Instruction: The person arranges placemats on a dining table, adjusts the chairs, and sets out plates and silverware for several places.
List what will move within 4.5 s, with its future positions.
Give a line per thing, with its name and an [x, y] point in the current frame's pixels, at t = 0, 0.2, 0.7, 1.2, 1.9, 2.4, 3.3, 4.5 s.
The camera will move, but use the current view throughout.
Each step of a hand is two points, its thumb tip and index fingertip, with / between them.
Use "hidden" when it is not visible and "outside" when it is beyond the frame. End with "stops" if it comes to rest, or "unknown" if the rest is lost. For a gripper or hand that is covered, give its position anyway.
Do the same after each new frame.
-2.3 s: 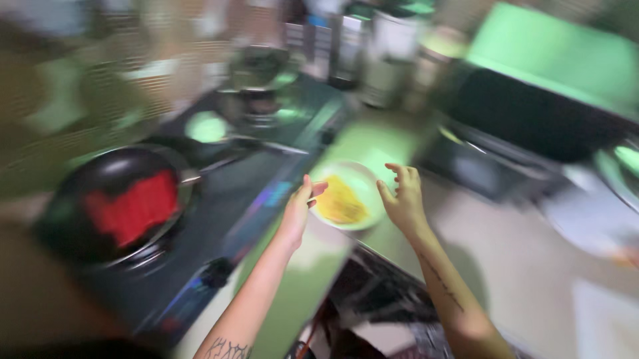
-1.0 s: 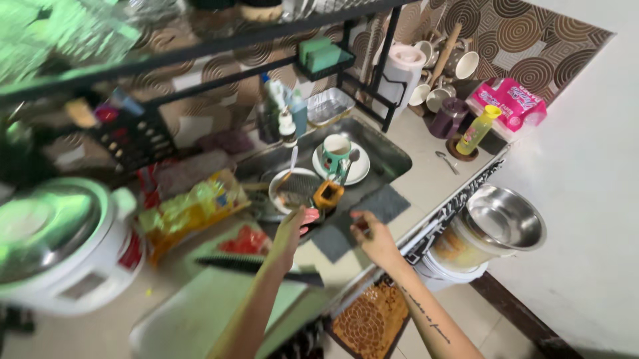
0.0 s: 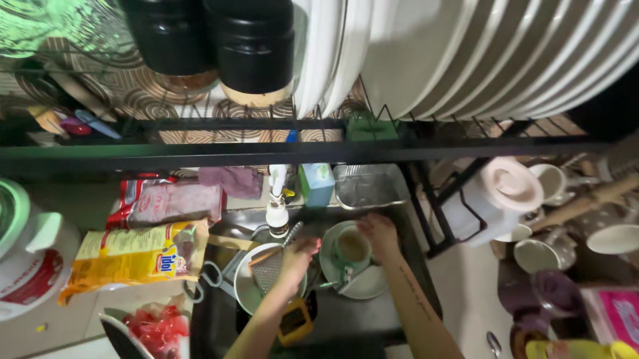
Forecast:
clear textured drinking glass: hidden hidden hidden hidden outside outside [232, 256] [281, 265]
left hand: [312, 247]/[318, 242] [314, 246]/[320, 238] [300, 260]/[303, 256] [286, 261]/[291, 257] outside/[1, 222] outside [235, 256]/[219, 241] [295, 252]/[273, 232]
right hand: [373, 217]/[369, 214] [372, 254]/[377, 252] [342, 263]/[337, 276] [344, 268]/[359, 259] outside outside [264, 247]/[266, 228] [305, 233]/[297, 232]

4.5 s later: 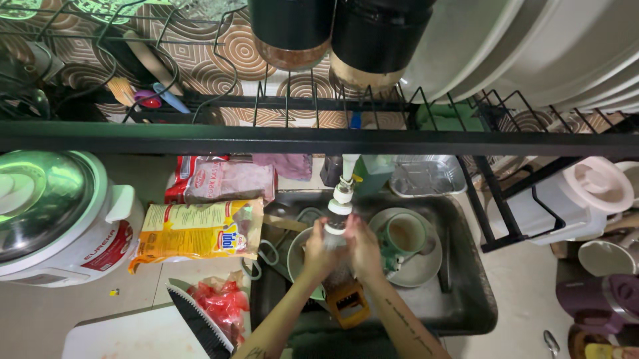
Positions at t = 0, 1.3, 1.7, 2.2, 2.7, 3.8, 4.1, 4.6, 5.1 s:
clear textured drinking glass: [337, 253] [321, 235] [322, 233] [326, 227] [326, 236] [329, 238] stops
metal box grater with orange handle: [342, 289] [342, 289] [345, 292] [364, 280] [380, 252] [367, 240] stops
white faucet handle: [359, 158] [359, 158] [359, 158] [359, 158] [359, 158] [359, 158] [359, 158] [359, 158] [377, 156]
left hand: [352, 241]/[328, 220] [315, 205]/[303, 208] [337, 233]/[309, 209] [340, 233]/[313, 209] [341, 242]/[319, 218] [313, 214]/[322, 212] [314, 217]/[315, 205] [321, 215]/[320, 211] [391, 171]/[384, 141]
right hand: [361, 222]/[350, 220] [332, 213]/[323, 216] [329, 262]/[343, 240] [343, 280]/[365, 254] [374, 252]/[398, 241] [316, 255]/[331, 222] [315, 253]/[331, 223] [316, 254]/[332, 222] [323, 247]/[335, 223]

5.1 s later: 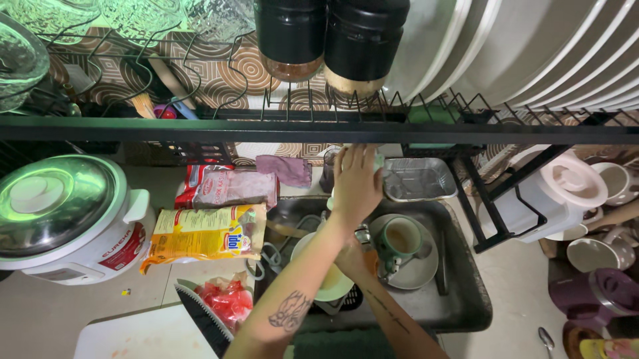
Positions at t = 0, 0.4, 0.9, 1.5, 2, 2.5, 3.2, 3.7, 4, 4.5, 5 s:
clear textured drinking glass: [331, 239] [332, 240] [323, 265] [182, 352] outside outside outside hidden hidden hidden hidden
white faucet handle: [367, 157] [346, 155] [345, 162] stops
left hand: [381, 170]/[373, 143] [354, 175]/[352, 170] [285, 244]/[270, 218] outside outside outside unknown
right hand: [322, 248]/[333, 225] [319, 253]/[338, 224] [312, 284]/[329, 248] outside/[181, 326] outside outside outside unknown

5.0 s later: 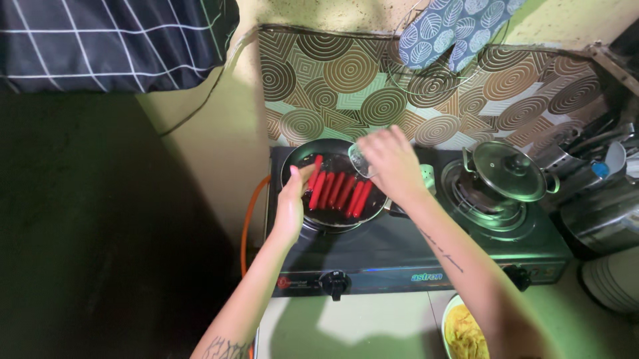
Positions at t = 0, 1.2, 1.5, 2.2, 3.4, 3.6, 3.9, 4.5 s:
clear textured drinking glass: [363, 159] [380, 281] [379, 290] [387, 314] hidden hidden hidden hidden
left hand: [291, 167]/[314, 163] [331, 305]/[338, 298] [342, 299]/[345, 287] [345, 301]/[343, 286] unknown
right hand: [371, 166]/[358, 142] [361, 291]/[391, 265] [361, 300]/[390, 274] [368, 324]/[397, 296] unknown

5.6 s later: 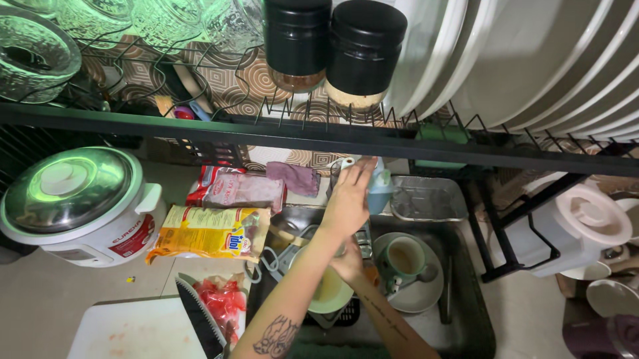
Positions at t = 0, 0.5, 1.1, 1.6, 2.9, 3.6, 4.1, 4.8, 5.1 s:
clear textured drinking glass: [339, 247] [337, 251] [335, 250] [331, 255] outside outside outside outside outside
white faucet handle: [359, 165] [359, 164] [357, 165] [345, 174] stops
left hand: [363, 194]/[375, 159] [362, 193]/[374, 158] [363, 199]/[373, 167] [315, 193]/[344, 179] outside unknown
right hand: [321, 255]/[337, 226] [319, 262]/[336, 229] [317, 261]/[336, 232] [317, 267]/[337, 239] outside outside outside outside outside

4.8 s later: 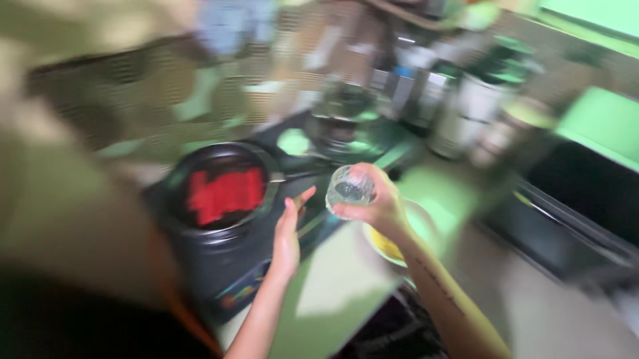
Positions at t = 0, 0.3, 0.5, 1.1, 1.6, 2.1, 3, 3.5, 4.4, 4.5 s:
clear textured drinking glass: [349, 190] [499, 270] outside outside outside outside hidden hidden hidden hidden
left hand: [287, 202]/[311, 191] [430, 236]/[452, 240] [550, 296]/[576, 312] outside outside outside outside outside outside outside
right hand: [337, 209]/[350, 172] [478, 281]/[512, 252] outside outside outside outside outside outside outside outside

